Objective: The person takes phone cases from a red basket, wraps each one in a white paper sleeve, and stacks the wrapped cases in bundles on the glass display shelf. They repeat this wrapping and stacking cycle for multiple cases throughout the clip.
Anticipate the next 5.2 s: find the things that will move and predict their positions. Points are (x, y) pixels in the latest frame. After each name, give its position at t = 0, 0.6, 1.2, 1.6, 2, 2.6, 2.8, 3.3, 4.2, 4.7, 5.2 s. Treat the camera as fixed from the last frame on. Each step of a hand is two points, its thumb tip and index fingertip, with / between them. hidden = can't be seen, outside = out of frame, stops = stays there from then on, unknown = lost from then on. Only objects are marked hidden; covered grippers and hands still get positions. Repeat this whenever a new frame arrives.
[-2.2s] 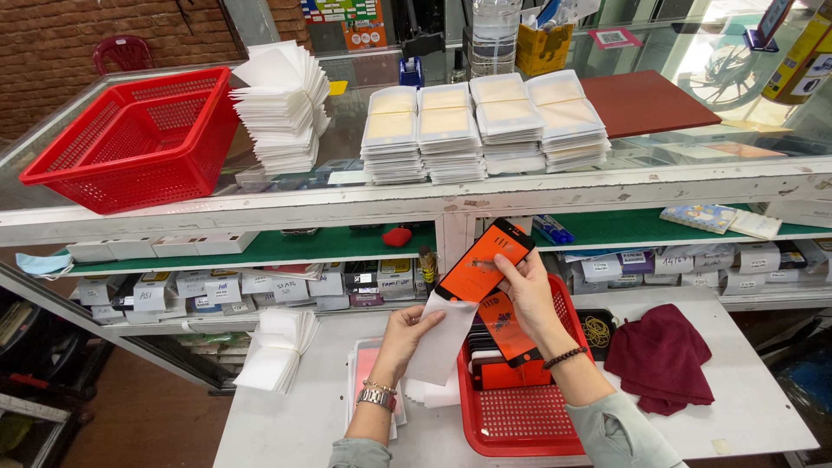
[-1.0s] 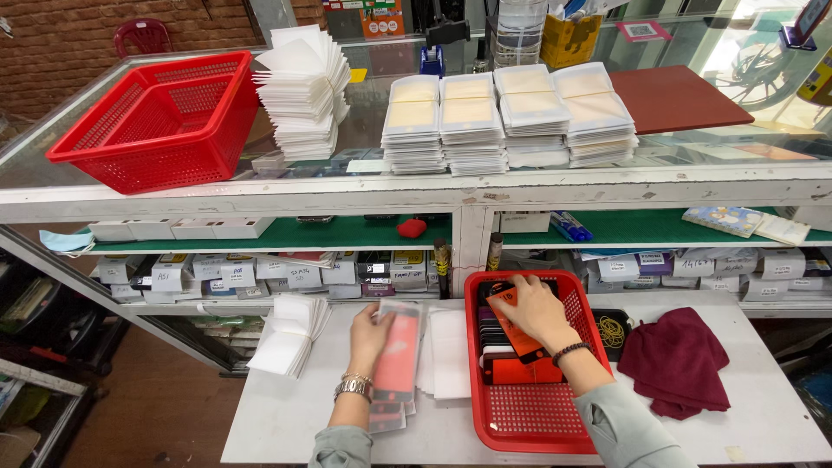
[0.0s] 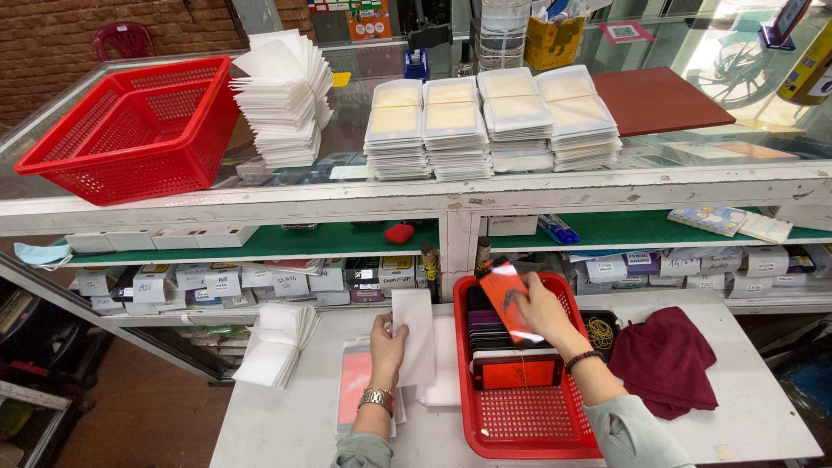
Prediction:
orange and black screen protector: (512, 303) (489, 248) (482, 246) (465, 279) (444, 340) (361, 386) (357, 386) (355, 345) hidden hidden hidden
translucent white paper sleeve: (413, 335) (439, 331) (441, 324) (443, 332) (443, 334) (364, 385) (361, 385) (360, 345) hidden hidden hidden
stack of sleeved orange screen protectors: (368, 387) (368, 387) (368, 387) (368, 387) (368, 387) (355, 395) (346, 395) (329, 345) (334, 343) (443, 302) (539, 310)
left hand: (410, 314)/(401, 306) (442, 311)/(446, 307) (447, 304)/(449, 302) (447, 296)/(453, 298) (444, 283)/(450, 282) (358, 339)/(318, 334) (361, 359)/(333, 367) (360, 329)/(349, 318) (375, 338)/(352, 317) (448, 290)/(447, 285) (511, 302)/(507, 303)
right hand: (509, 291)/(518, 280) (500, 255)/(500, 236) (492, 253)/(490, 235) (480, 272)/(479, 252) (463, 291)/(457, 270) (390, 335)/(397, 342) (376, 347)/(381, 362) (365, 327)/(375, 303) (390, 317)/(392, 314) (453, 314)/(459, 290) (593, 318)/(598, 314)

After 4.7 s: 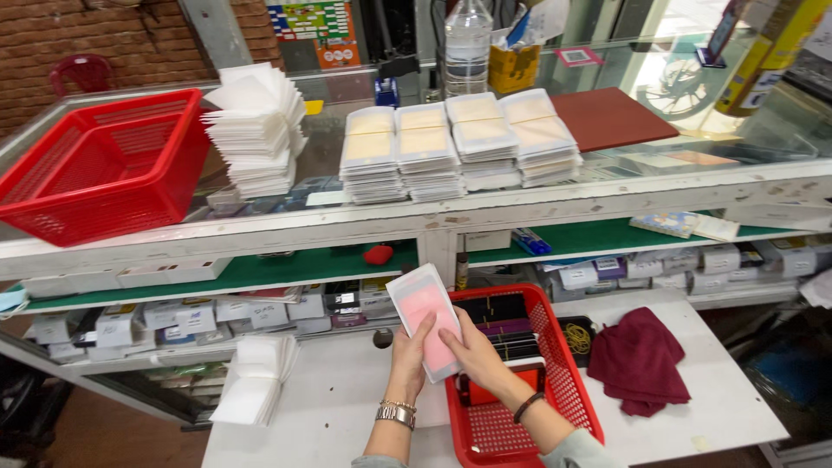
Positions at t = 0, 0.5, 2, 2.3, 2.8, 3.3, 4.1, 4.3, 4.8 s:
stack of sleeved orange screen protectors: (428, 321) (493, 331) (497, 333) (474, 338) (453, 351) (472, 366) (520, 287) (590, 251) (593, 143)
thin yellow rubber band: hidden hidden hidden (498, 318) (497, 307) (505, 297) (518, 282) (588, 250) (591, 140)
left hand: (431, 308)/(430, 303) (492, 316)/(489, 316) (492, 317)/(503, 318) (463, 320)/(479, 316) (458, 335)/(465, 335) (492, 351)/(494, 339) (503, 261)/(506, 253) (567, 251)/(570, 237) (545, 234)/(551, 231)
right hand: (438, 332)/(441, 307) (571, 325)/(575, 321) (518, 315)/(511, 325) (503, 298)/(501, 310) (528, 279)/(514, 284) (466, 340)/(463, 336) (548, 308)/(538, 295) (616, 281)/(610, 257) (610, 128)/(627, 112)

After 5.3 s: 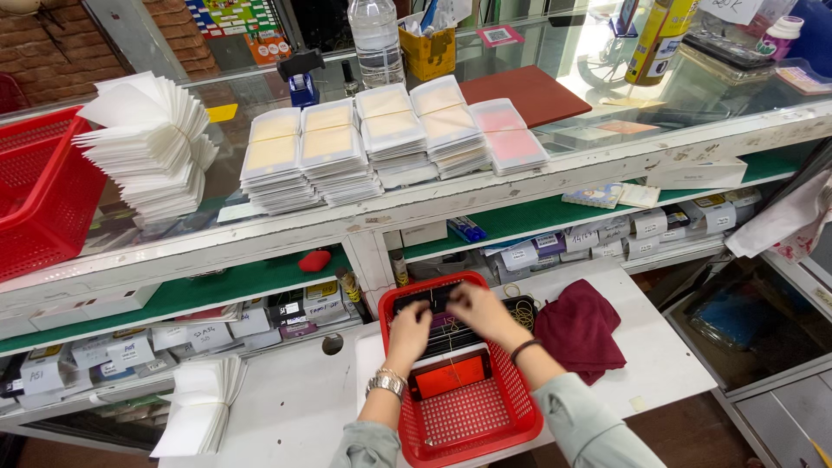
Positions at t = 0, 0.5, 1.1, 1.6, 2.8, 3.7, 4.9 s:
bunch of orange and black screen protectors: (450, 376) (450, 376) (447, 371) (444, 355) (419, 336) (431, 334) (434, 331)
orange and black screen protector: hidden hidden hidden hidden (420, 336) (432, 328) (387, 273)
translucent white paper sleeve: hidden hidden hidden hidden (370, 374) (370, 374) (373, 347)
left hand: (432, 305)/(429, 297) (441, 369)/(439, 355) (445, 386)/(438, 366) (455, 357)/(457, 335) (416, 327)/(419, 325) (371, 339)/(347, 346) (379, 334)/(379, 335)
right hand: (445, 299)/(451, 287) (516, 293)/(515, 282) (466, 381)/(459, 364) (451, 330)/(432, 316) (506, 297)/(511, 281) (450, 314)/(451, 295) (417, 264)/(415, 251)

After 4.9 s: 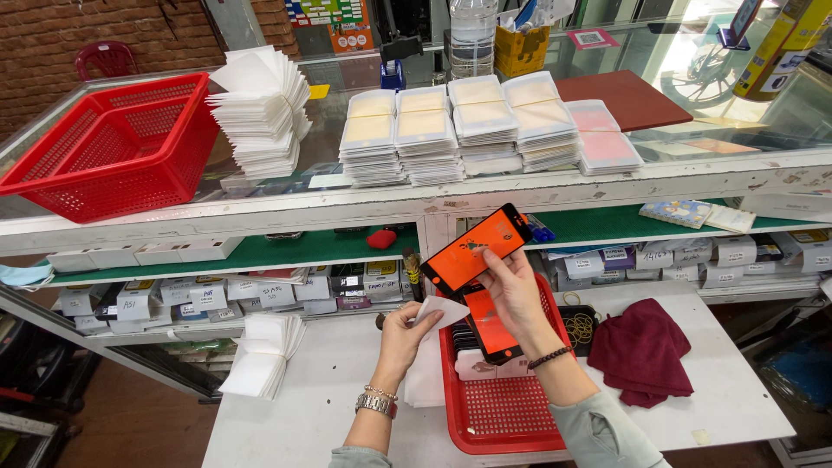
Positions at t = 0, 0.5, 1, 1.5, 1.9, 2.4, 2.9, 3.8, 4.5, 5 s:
orange and black screen protector: (477, 250) (466, 259) (429, 297) (370, 381) (360, 378) (360, 378) (360, 378) hidden hidden hidden
translucent white paper sleeve: (437, 325) (429, 334) (425, 323) (370, 381) (360, 378) (360, 378) (360, 378) hidden hidden hidden
orange and black screen protector: (495, 325) (495, 325) (495, 325) (489, 318) (498, 314) (475, 243) (461, 260) (367, 377) (358, 377) (358, 377)
translucent white paper sleeve: hidden hidden hidden (426, 361) (426, 361) (420, 332) (423, 332) (368, 377) (358, 377) (358, 377)
orange and black screen protector: hidden hidden hidden hidden hidden (493, 322) (493, 322) (490, 319) (499, 309) (469, 301)
translucent white paper sleeve: hidden hidden hidden hidden hidden hidden hidden (426, 360) (425, 353) (412, 326)
left hand: (441, 315)/(440, 317) (429, 310)/(436, 312) (426, 298)/(434, 299) (373, 333)/(352, 318) (428, 342)/(404, 337) (427, 308)/(431, 307) (428, 307)/(434, 308) (375, 339)/(345, 322) (423, 337)/(407, 337) (405, 318)/(399, 298)
right hand: (491, 252)/(489, 240) (481, 261)/(478, 246) (446, 274)/(446, 254) (474, 323)/(508, 290) (494, 311)/(512, 292) (489, 249)/(490, 234) (474, 264)/(474, 246) (479, 324)/(509, 294) (496, 305)/(506, 299) (469, 298)/(467, 290)

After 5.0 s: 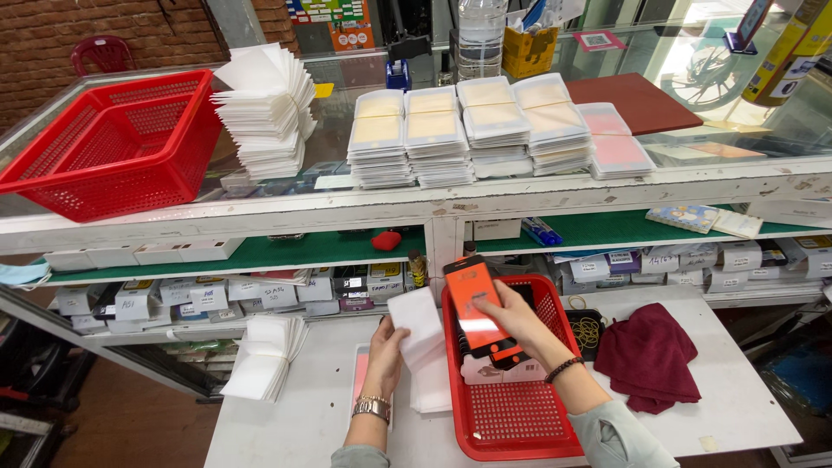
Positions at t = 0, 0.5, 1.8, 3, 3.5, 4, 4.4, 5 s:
orange and black screen protector: (477, 306) (482, 245) (370, 383) (357, 389) (357, 389) (357, 389) (357, 389) hidden
translucent white paper sleeve: (419, 330) (428, 334) (370, 383) (357, 389) (357, 389) (357, 389) (357, 389) hidden
orange and black screen protector: hidden (498, 327) (494, 324) (473, 242) (477, 251) (454, 253) (436, 289) (368, 379)
translucent white paper sleeve: hidden hidden (429, 365) (435, 330) (431, 335) (435, 342) (424, 342) (369, 379)
left hand: (411, 321)/(405, 301) (435, 310)/(438, 309) (376, 331)/(344, 316) (437, 311)/(438, 309) (435, 311)/(435, 314) (430, 309)/(437, 309) (424, 304)/(433, 306) (392, 320)/(375, 309)
right hand: (476, 302)/(474, 293) (490, 250)/(492, 231) (477, 329)/(511, 298) (490, 243)/(491, 228) (495, 252)/(497, 235) (469, 252)/(469, 225) (454, 246)/(450, 228) (480, 338)/(511, 305)

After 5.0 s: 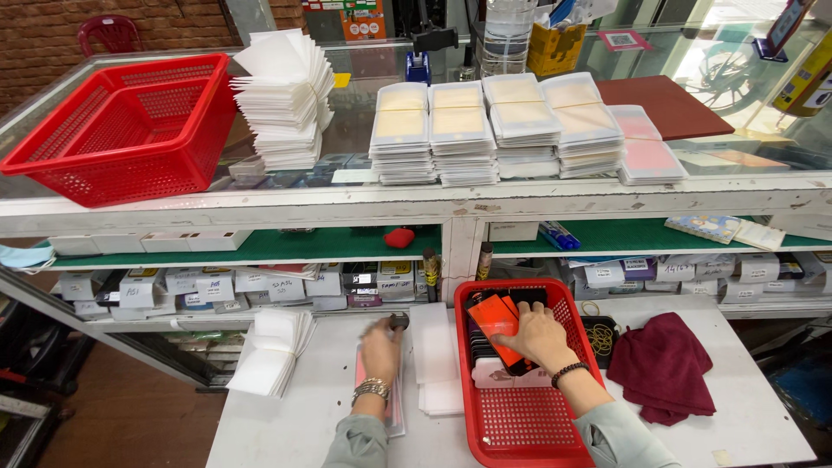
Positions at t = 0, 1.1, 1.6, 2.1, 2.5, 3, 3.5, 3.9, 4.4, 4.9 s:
orange and black screen protector: (501, 329) (519, 250) (499, 274) (477, 298) (391, 379) (382, 389) stops
translucent white paper sleeve: (435, 351) (461, 328) (456, 349) (455, 358) (390, 378) (382, 389) stops
orange and black screen protector: hidden (520, 335) (520, 335) (520, 335) (510, 333) (510, 327) (526, 303) (501, 256) (485, 274) (465, 292)
translucent white paper sleeve: hidden hidden hidden hidden (443, 367) (443, 367) (433, 359) (446, 351) (445, 342) (438, 353)
left hand: (405, 319)/(387, 308) (460, 314)/(460, 313) (452, 312)/(457, 313) (452, 309)/(456, 309) (385, 321)/(368, 312) (447, 344)/(421, 336) (433, 330)/(418, 326) (453, 325)/(452, 323) (447, 323)/(450, 323) (445, 324)/(448, 331)
right hand: (492, 341)/(525, 308) (519, 264)/(520, 236) (497, 284)/(494, 257) (498, 254)/(495, 228) (486, 320)/(511, 289) (500, 331)/(524, 304) (528, 297)/(528, 291) (506, 261)/(504, 247) (491, 278)/(489, 261) (470, 295)/(462, 278)

